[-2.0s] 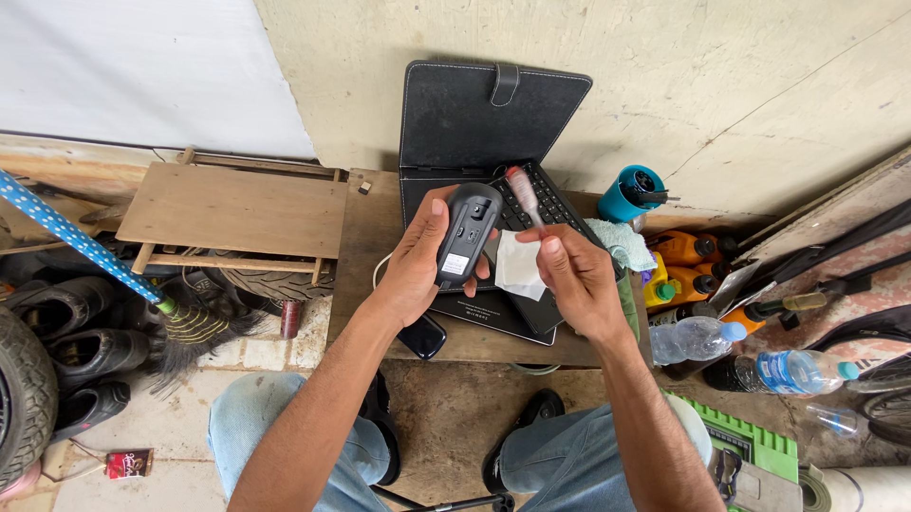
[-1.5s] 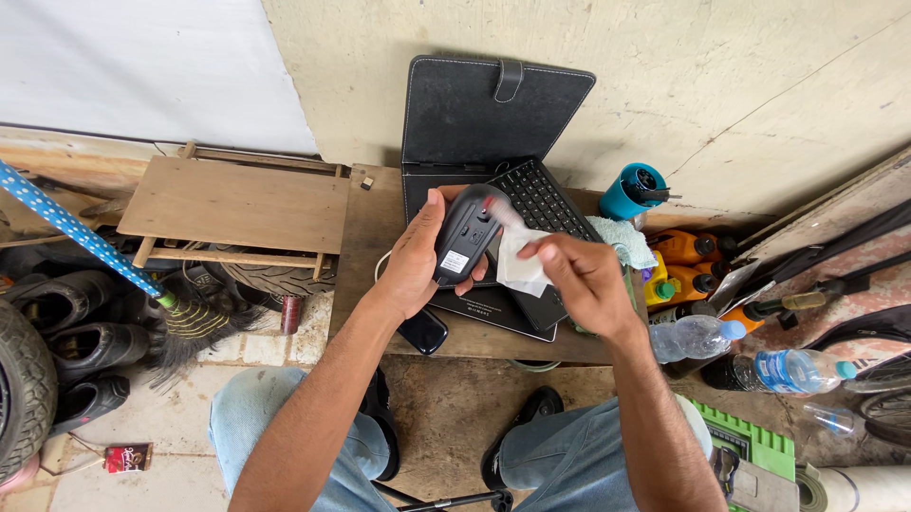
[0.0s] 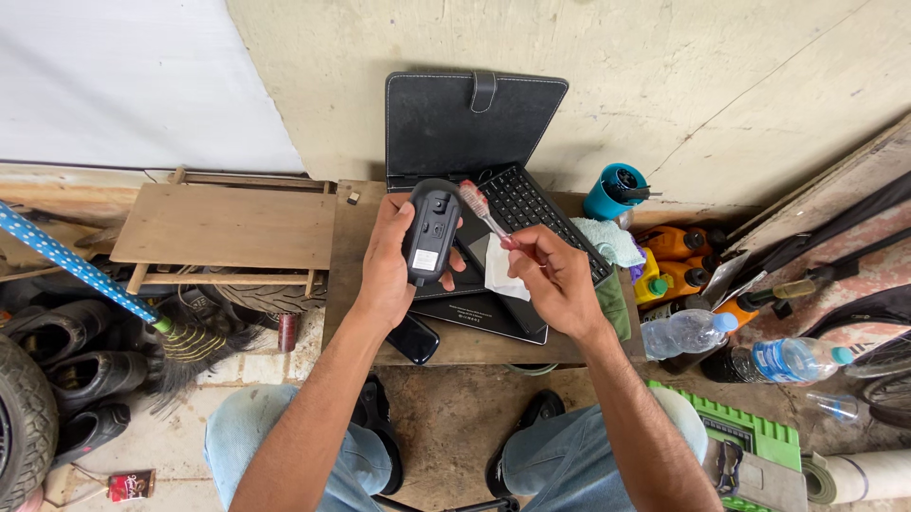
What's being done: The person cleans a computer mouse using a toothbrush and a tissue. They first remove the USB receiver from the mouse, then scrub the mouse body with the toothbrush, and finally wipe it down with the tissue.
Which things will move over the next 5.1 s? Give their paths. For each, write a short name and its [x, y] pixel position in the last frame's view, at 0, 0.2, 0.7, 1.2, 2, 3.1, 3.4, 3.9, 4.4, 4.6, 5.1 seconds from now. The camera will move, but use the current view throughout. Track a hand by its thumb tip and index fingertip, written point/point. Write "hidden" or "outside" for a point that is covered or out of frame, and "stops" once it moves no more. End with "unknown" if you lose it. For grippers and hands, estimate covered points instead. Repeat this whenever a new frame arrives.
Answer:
black wireless mouse: [433, 230] [432, 225] [436, 225] [416, 216] [407, 215] [437, 230] [443, 227] [438, 242] [438, 207] [427, 231] [427, 226]
red toothbrush: [498, 232] [484, 257] [472, 284] [495, 240] [438, 286] stops
white tissue: [503, 267] [503, 267] [503, 267] [503, 267] [496, 259] [483, 216] [489, 212] [450, 217] [450, 241] [450, 216] [452, 232]
left hand: [406, 203]/[426, 209] [407, 206]/[423, 205] [407, 205]/[436, 196] [393, 197]/[411, 193] [394, 201]/[399, 192] [415, 209]/[440, 195] [461, 238]/[437, 198] [411, 205]/[436, 179] [362, 207]/[435, 166] [368, 213]/[440, 173] [353, 204]/[430, 172]
right hand: [513, 256]/[506, 249] [500, 274]/[488, 265] [496, 284]/[481, 276] [519, 259]/[506, 252] [479, 265]/[511, 224] [481, 215]/[488, 197] [498, 211]/[492, 197] [478, 231]/[465, 203] [445, 286]/[434, 240] [446, 264]/[434, 215] [462, 271]/[454, 224]

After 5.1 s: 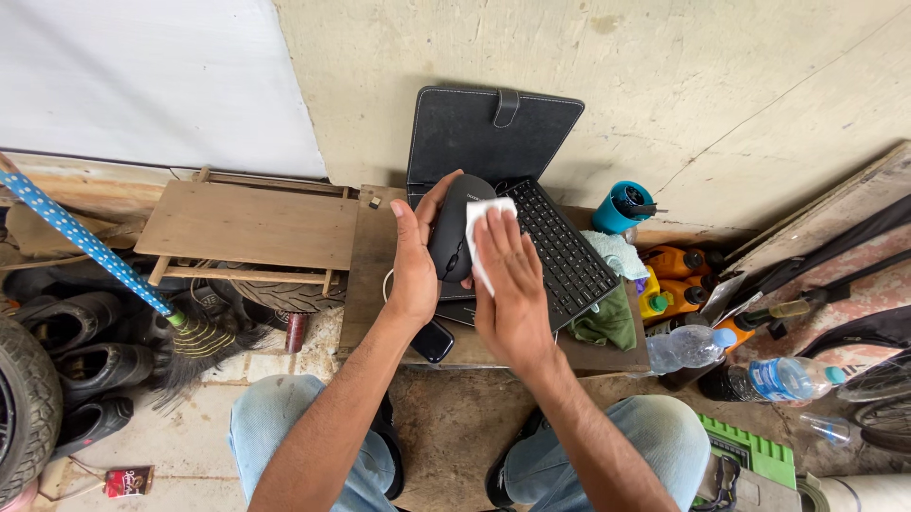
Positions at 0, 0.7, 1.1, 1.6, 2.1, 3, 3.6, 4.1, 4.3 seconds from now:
black wireless mouse: [457, 228] [463, 210] [460, 207] [465, 227] [464, 231] [452, 224] [468, 223] [475, 233] [475, 233]
white tissue: [488, 232] [476, 237] [470, 233] [527, 195] [531, 222] [536, 230] [516, 261] stops
left hand: [392, 204]/[461, 178] [419, 231]/[466, 178] [413, 225]/[461, 177] [437, 218]/[462, 186] [437, 225]/[459, 195] [428, 200]/[444, 186] [466, 231]/[464, 205] [483, 251]/[475, 205] [483, 253]/[473, 204]
right hand: [486, 272]/[482, 227] [472, 282]/[467, 235] [472, 279]/[462, 232] [555, 187]/[530, 185] [546, 212]/[542, 196] [546, 219]/[545, 208] [526, 211]/[545, 178] [499, 232]/[506, 193] [498, 233]/[505, 195]

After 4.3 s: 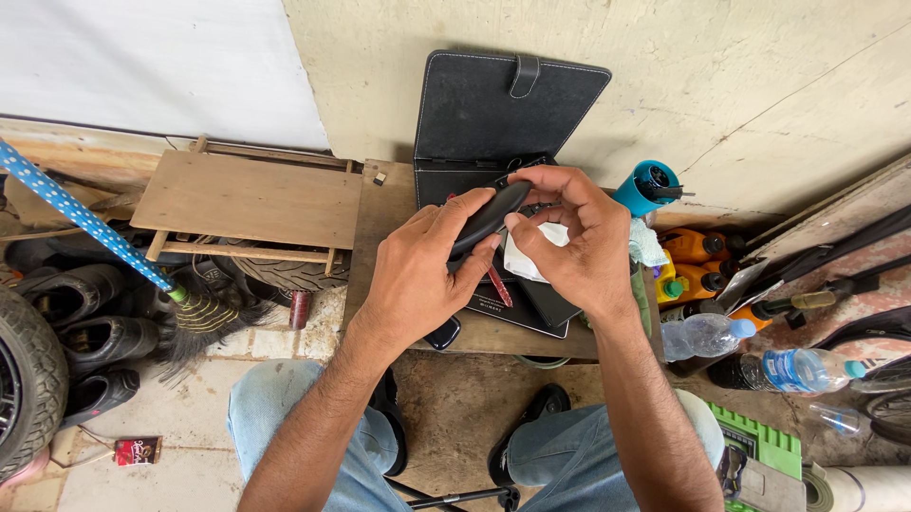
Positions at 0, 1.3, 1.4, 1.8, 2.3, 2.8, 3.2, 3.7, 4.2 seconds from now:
black wireless mouse: [487, 219] [456, 203] [455, 204] [464, 221] [552, 211] [532, 193] [518, 180] [499, 163] [507, 223]
white tissue: [530, 252] [528, 250] [528, 250] [573, 218] [596, 194] [568, 180] [546, 196] [510, 224] [537, 193]
left hand: [495, 241]/[485, 187] [430, 194]/[438, 194] [425, 187]/[438, 197] [469, 221]/[479, 193] [543, 162]/[570, 166] [527, 194]/[564, 159] [504, 202]/[548, 162] [428, 145]/[497, 134] [493, 179]/[513, 198]
right hand: [511, 220]/[521, 177] [528, 260]/[550, 216] [527, 260]/[546, 225] [575, 214]/[581, 205] [587, 203]/[595, 173] [545, 231]/[558, 175] [531, 250]/[537, 193] [490, 269]/[489, 222] [530, 238]/[538, 183]

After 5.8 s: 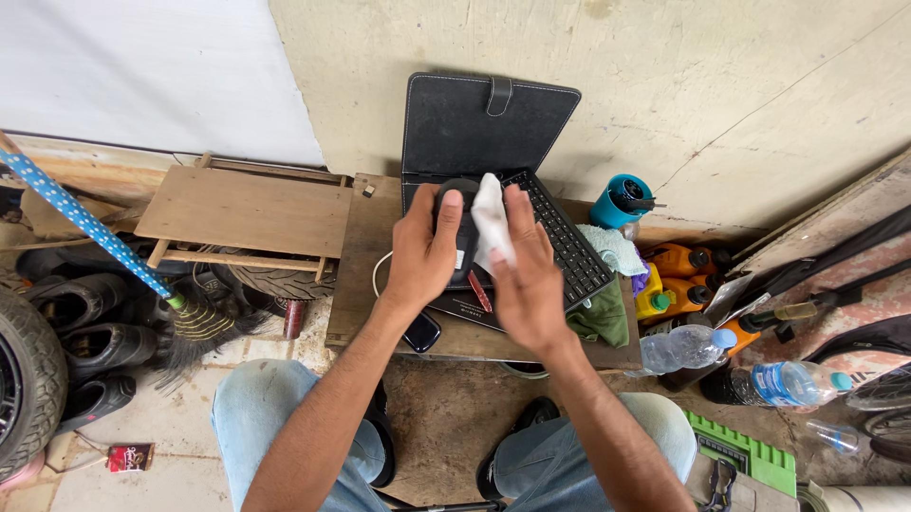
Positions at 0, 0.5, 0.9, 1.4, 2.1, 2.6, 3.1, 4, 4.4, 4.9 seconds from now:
black wireless mouse: [463, 232] [470, 235] [473, 251] [461, 245] [444, 237] [430, 218] [491, 251] [419, 200] [483, 240] [444, 200]
white tissue: [490, 220] [571, 222] [498, 213] [475, 231] [470, 221] [533, 235] [505, 198] [479, 247] [524, 202] [482, 258]
left hand: [454, 196]/[457, 204] [461, 219]/[494, 220] [455, 213]/[497, 220] [420, 213]/[479, 200] [402, 198]/[457, 202] [394, 184]/[444, 192] [479, 206]/[507, 204] [393, 161]/[425, 171] [465, 207]/[492, 219] [416, 172]/[447, 190]
right hand: [502, 249]/[499, 207] [571, 214]/[576, 203] [490, 250]/[496, 206] [467, 273]/[460, 229] [468, 266]/[469, 219] [575, 231]/[551, 225] [515, 236]/[509, 194] [501, 269]/[483, 244] [537, 230]/[540, 191] [494, 265]/[476, 255]

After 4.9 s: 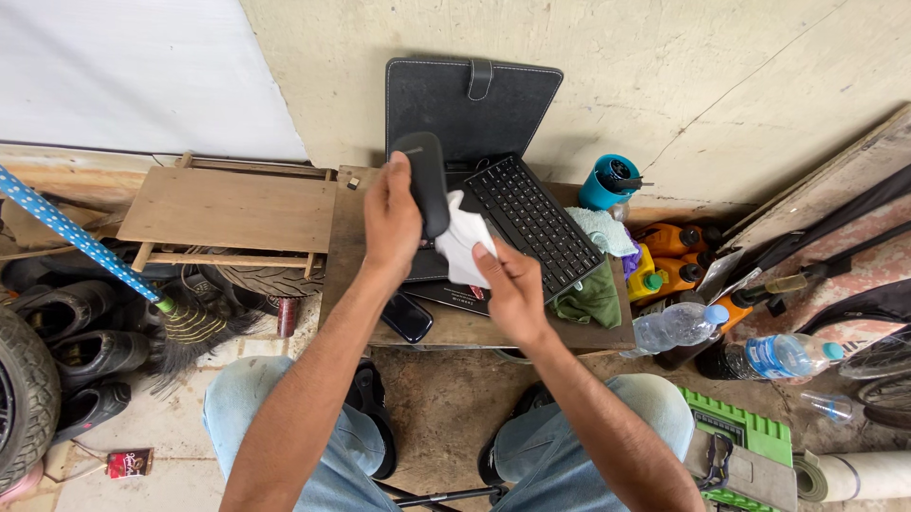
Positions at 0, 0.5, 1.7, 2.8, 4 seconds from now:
black wireless mouse: [426, 185] [404, 188] [406, 201] [412, 196] [436, 212]
red toothbrush: [477, 292] [477, 292] [481, 196] [460, 205] [466, 232]
white tissue: [465, 242] [535, 189] [500, 216] stops
left hand: [395, 156]/[429, 175] [389, 160]/[409, 175] [403, 186]/[413, 177] [374, 163]/[417, 141] [412, 185]/[423, 157]
right hand: [479, 249]/[460, 239] [524, 209]/[526, 179] [492, 227]/[498, 220] [484, 233]/[473, 204] [480, 255]/[474, 221]

